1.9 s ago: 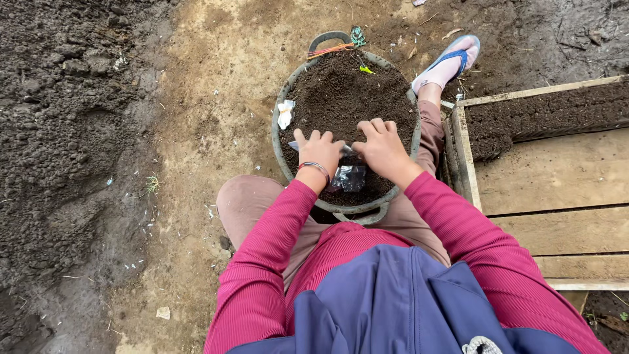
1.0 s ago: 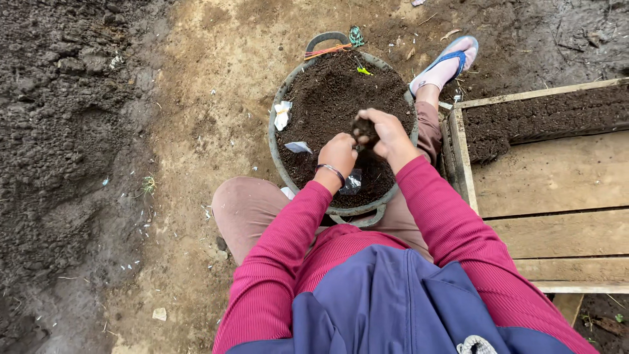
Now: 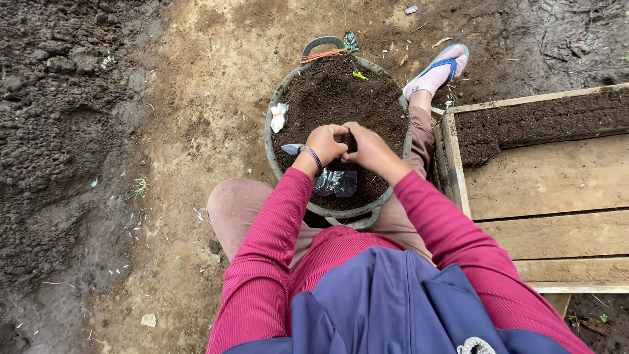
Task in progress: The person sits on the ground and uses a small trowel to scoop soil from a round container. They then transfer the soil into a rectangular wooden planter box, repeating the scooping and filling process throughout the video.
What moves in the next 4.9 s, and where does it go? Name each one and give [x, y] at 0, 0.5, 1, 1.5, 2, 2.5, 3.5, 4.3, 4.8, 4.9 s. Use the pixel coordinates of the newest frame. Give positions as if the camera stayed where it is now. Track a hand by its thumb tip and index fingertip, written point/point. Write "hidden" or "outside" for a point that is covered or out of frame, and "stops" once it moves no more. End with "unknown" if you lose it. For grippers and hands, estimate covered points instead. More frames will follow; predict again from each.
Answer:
small clear plastic seedling bag: [347, 144] [359, 140] [517, 147] hidden hidden hidden hidden hidden hidden hidden
small clear plastic seedling bag: [341, 183] [341, 183] [341, 183] [341, 183] [350, 162] [351, 157] [344, 148] [338, 134] [357, 143] [371, 140]
left hand: [342, 147]/[347, 132] [353, 151]/[348, 145] [426, 159]/[437, 138] [352, 156]/[353, 150] [349, 158]/[346, 158] [352, 159]/[346, 155] [341, 149]/[344, 146] [344, 148]/[340, 140] [352, 152]/[354, 144] [369, 154]/[372, 149]
right hand: [343, 159]/[342, 128] [363, 144]/[359, 129] [521, 144]/[528, 137] [510, 141]/[505, 136] [352, 163]/[353, 156] [358, 166]/[358, 160] [346, 109]/[345, 116] [346, 128]/[334, 121] [359, 147]/[355, 132] [376, 146]/[374, 130]

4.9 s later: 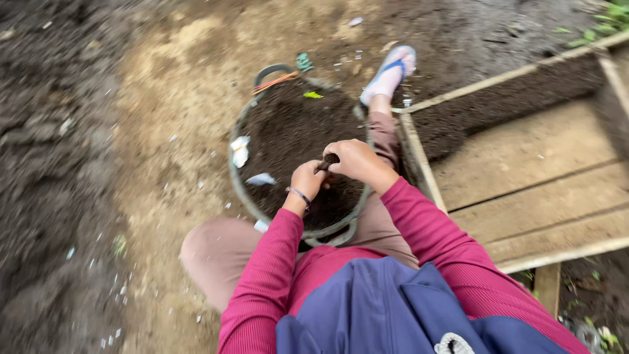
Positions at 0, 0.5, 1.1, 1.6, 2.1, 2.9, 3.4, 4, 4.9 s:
small clear plastic seedling bag: [328, 161] [484, 127] hidden hidden hidden hidden hidden hidden hidden
small clear plastic seedling bag: [302, 202] [302, 202] [302, 202] [299, 175] [306, 189] [307, 184] [307, 170] [300, 177] [488, 116]
left hand: [330, 175]/[332, 169] [411, 171]/[415, 147] [289, 191]/[290, 182] [294, 177]/[293, 167] [293, 193]/[297, 194] [303, 187]/[305, 183] [309, 180]/[303, 179] [297, 183]/[295, 171] [407, 161]/[413, 148]
right hand: [331, 169]/[326, 154] [479, 127]/[484, 121] [460, 117]/[457, 113] [299, 178]/[300, 174] [309, 184]/[310, 182] [298, 158]/[301, 151] [291, 131]/[289, 151] [293, 192]/[288, 169] [486, 121]/[491, 114]

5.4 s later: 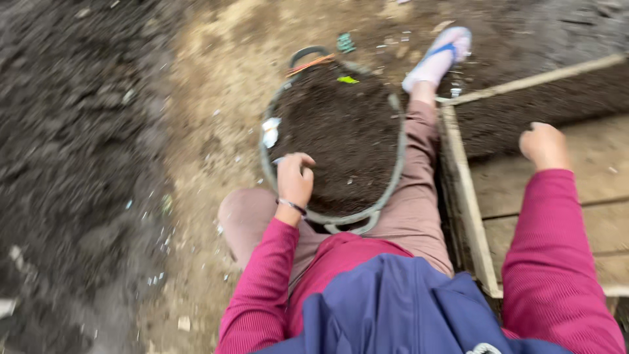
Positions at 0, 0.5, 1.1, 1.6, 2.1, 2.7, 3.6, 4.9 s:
small clear plastic seedling bag: hidden [283, 169] [309, 173] [324, 174] [332, 176] [325, 169] [336, 158] [353, 163]
left hand: [305, 173]/[311, 165] [241, 159]/[255, 162] [302, 159]/[298, 157] [322, 180]/[319, 177] [324, 178]/[325, 179] [318, 167]/[325, 167] [336, 163]/[334, 160] [356, 169]/[356, 157]
right hand: [526, 134]/[526, 128] [321, 162]/[316, 149] [302, 160]/[301, 157] [327, 174]/[327, 173] [333, 175]/[337, 176] [345, 165]/[333, 160] [330, 114]/[328, 129] [356, 172]/[353, 153]

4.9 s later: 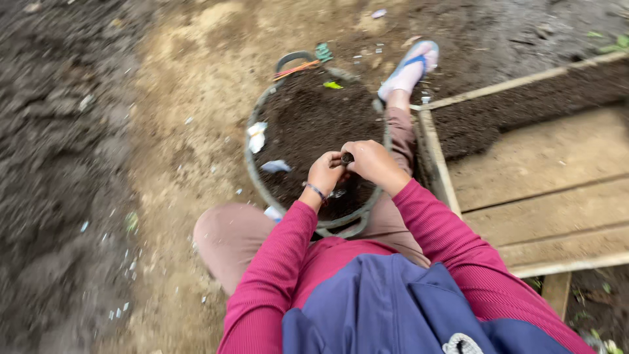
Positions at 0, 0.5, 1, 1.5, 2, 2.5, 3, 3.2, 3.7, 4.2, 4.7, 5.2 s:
small clear plastic seedling bag: [345, 159] [516, 119] hidden hidden hidden hidden hidden hidden hidden hidden hidden hidden
small clear plastic seedling bag: [337, 192] [337, 192] [337, 192] [332, 181] [326, 171] [321, 170] [317, 162] [330, 168] [327, 158] [324, 164] [333, 158] [513, 116]
left hand: [347, 166]/[345, 155] [424, 167]/[429, 145] [331, 173]/[316, 174] [324, 171]/[318, 166] [317, 167]/[315, 160] [313, 169]/[307, 173] [309, 164]/[314, 158] [323, 168]/[326, 164] [327, 169]/[322, 166] [316, 168]/[319, 154] [338, 167]/[338, 160] [416, 158]/[417, 144]
right hand: [352, 167]/[347, 149] [512, 126]/[517, 116] [506, 118]/[500, 113] [342, 161]/[333, 143] [322, 166]/[323, 165] [319, 173]/[319, 172] [324, 173]/[322, 159] [322, 141]/[323, 140] [315, 124]/[314, 145] [321, 181]/[312, 152] [338, 163]/[334, 151] [521, 116]/[528, 108]

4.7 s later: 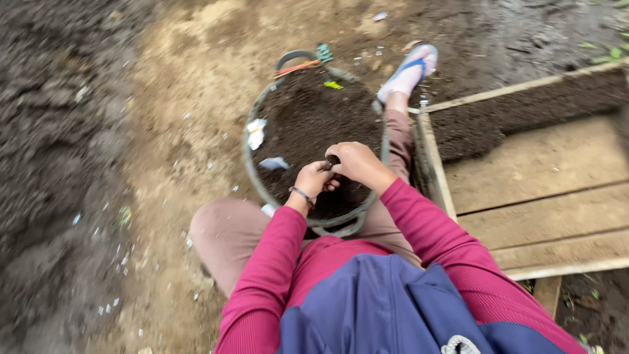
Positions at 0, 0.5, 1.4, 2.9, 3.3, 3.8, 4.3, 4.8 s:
small clear plastic seedling bag: [331, 162] [513, 126] hidden hidden hidden hidden hidden hidden
small clear plastic seedling bag: hidden hidden hidden [321, 171] [322, 165] [305, 155] [319, 154] [319, 146]
left hand: [336, 171]/[336, 164] [413, 165]/[415, 152] [257, 166]/[254, 157] [313, 170]/[313, 167] [307, 170]/[308, 172] [298, 158]/[304, 153] [319, 154]/[321, 151] [323, 154]/[318, 152]
right hand: [336, 168]/[333, 155] [516, 128]/[524, 120] [480, 114]/[487, 103] [327, 170]/[327, 167] [330, 178]/[326, 173] [316, 117]/[310, 107] [313, 115]/[314, 119] [307, 101]/[308, 126]

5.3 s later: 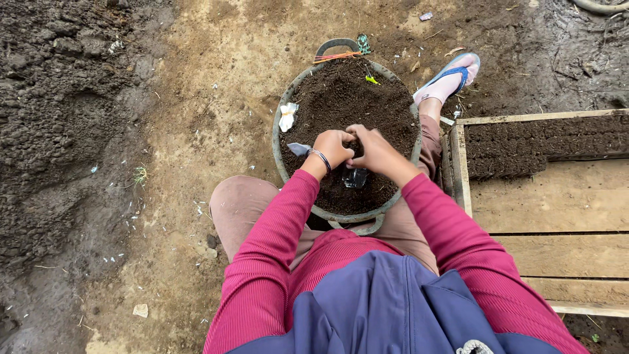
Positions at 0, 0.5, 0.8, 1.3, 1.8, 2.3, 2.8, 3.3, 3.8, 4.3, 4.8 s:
small clear plastic seedling bag: [353, 148] [393, 136] [543, 148] hidden hidden hidden hidden hidden hidden hidden hidden
small clear plastic seedling bag: [355, 178] [355, 178] [355, 167] [392, 163] [372, 161] [360, 160] [352, 159] [355, 154] [356, 152] [348, 154] [347, 156]
left hand: [348, 151]/[352, 139] [363, 164]/[357, 154] [369, 159]/[366, 156] [413, 152]/[416, 153] [380, 152]/[382, 144] [363, 154]/[359, 149] [345, 161]/[348, 160] [348, 159]/[352, 153] [356, 163]/[351, 159] [349, 161]/[349, 152] [353, 163]/[350, 154]
right hand: [351, 162]/[348, 131] [394, 144]/[394, 128] [540, 151]/[548, 140] [555, 160]/[550, 154] [393, 154]/[395, 135] [369, 153]/[365, 145] [358, 168]/[358, 167] [359, 157]/[363, 147] [369, 109]/[364, 125] [359, 145]/[348, 146] [352, 145]/[359, 140]

